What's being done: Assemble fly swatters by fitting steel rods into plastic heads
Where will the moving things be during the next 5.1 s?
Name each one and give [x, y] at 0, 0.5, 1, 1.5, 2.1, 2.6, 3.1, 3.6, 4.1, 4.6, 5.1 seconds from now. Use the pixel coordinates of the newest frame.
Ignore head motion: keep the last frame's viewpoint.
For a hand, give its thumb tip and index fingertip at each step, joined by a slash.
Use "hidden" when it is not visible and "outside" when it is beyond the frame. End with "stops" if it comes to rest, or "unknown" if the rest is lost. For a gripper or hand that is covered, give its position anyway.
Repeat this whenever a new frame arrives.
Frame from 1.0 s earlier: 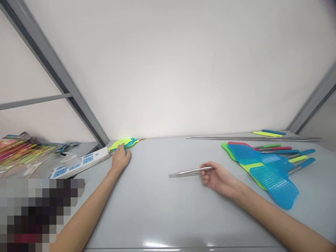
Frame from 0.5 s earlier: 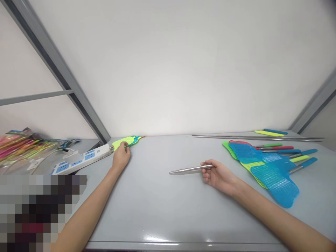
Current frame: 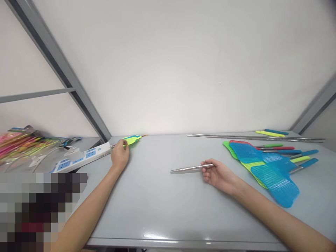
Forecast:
neon yellow plastic swatter head: [129, 141] [128, 140] [130, 144] [129, 145] [129, 145] [130, 141] [133, 143] [135, 140] [139, 141] [145, 142] [156, 154]
left hand: [128, 146]/[128, 144] [130, 147]/[132, 142] [136, 147]/[133, 144] [135, 148]/[129, 145] [134, 148]/[129, 144] [132, 147]/[129, 141] [129, 146]/[132, 141] [130, 147]/[134, 143] [134, 142]/[135, 141] [135, 140]/[135, 141] [147, 145]/[148, 148]

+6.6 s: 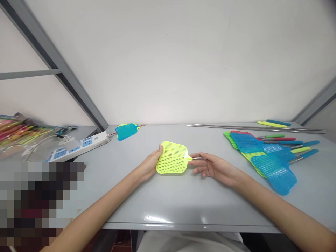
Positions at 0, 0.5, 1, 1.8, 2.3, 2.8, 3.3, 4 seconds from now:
neon yellow plastic swatter head: [173, 158] [176, 161] [183, 163] [183, 163] [182, 163] [179, 162] [177, 162] [185, 171]
left hand: [164, 145]/[175, 150] [168, 149]/[178, 152] [174, 156]/[179, 163] [170, 155]/[172, 162] [169, 155]/[167, 162] [169, 152]/[166, 160] [169, 153]/[171, 157] [170, 170]/[163, 169]
right hand: [202, 153]/[192, 156] [198, 159]/[192, 163] [199, 155]/[205, 166] [200, 155]/[209, 166] [199, 155]/[206, 165] [198, 157]/[198, 164] [197, 159]/[192, 163] [200, 159]/[197, 164]

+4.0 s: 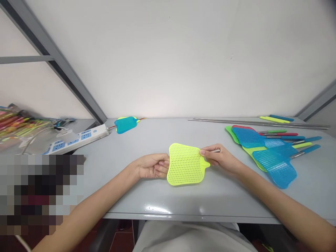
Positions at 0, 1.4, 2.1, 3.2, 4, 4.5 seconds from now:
neon yellow plastic swatter head: [186, 165] [187, 155] [187, 156] stops
left hand: [170, 163]/[163, 163] [172, 149]/[176, 147] [173, 151]/[175, 152] [172, 158]/[175, 159] [174, 154]/[174, 156] [174, 151]/[173, 155]
right hand: [201, 153]/[198, 158] [204, 147]/[217, 158] [203, 148]/[215, 160] [205, 147]/[204, 155] [205, 147]/[218, 158] [203, 148]/[217, 159]

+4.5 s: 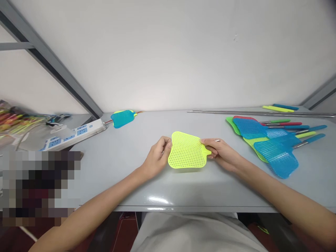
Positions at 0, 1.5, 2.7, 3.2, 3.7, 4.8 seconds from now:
neon yellow plastic swatter head: [187, 150] [187, 145] [188, 147] [188, 146] [188, 146] [181, 144]
short steel rod: [198, 143] [199, 144] [196, 147] [196, 148] [196, 147] [191, 156]
left hand: [172, 145]/[171, 148] [160, 141]/[161, 140] [97, 233]/[109, 230] [99, 234]/[114, 234] [138, 224]/[139, 238] [171, 140]/[174, 138]
right hand: [202, 141]/[217, 151] [203, 139]/[215, 149] [203, 141]/[217, 150] [203, 141]/[217, 150] [203, 141]/[216, 149] [203, 141]/[201, 148]

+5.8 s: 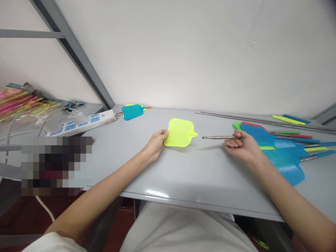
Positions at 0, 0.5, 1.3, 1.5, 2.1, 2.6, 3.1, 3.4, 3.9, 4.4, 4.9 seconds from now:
short steel rod: [221, 137] [220, 139] [218, 138] [217, 138] [218, 138] [218, 138] [217, 139] [217, 140] [216, 141] stops
right hand: [234, 132]/[240, 137] [232, 134]/[239, 138] [231, 136]/[237, 138] [232, 137]/[237, 138] [232, 137]/[237, 138] [232, 138]/[237, 138] [230, 138]/[236, 139] [230, 139]/[236, 140] [227, 140]/[233, 141] stops

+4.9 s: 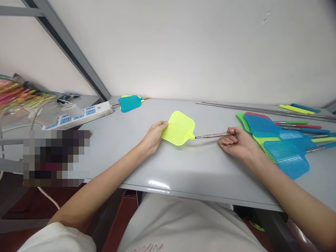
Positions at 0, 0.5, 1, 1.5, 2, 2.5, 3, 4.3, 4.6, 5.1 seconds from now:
left hand: [170, 123]/[172, 126] [171, 124]/[174, 126] [168, 122]/[171, 123] [166, 123]/[170, 123] stops

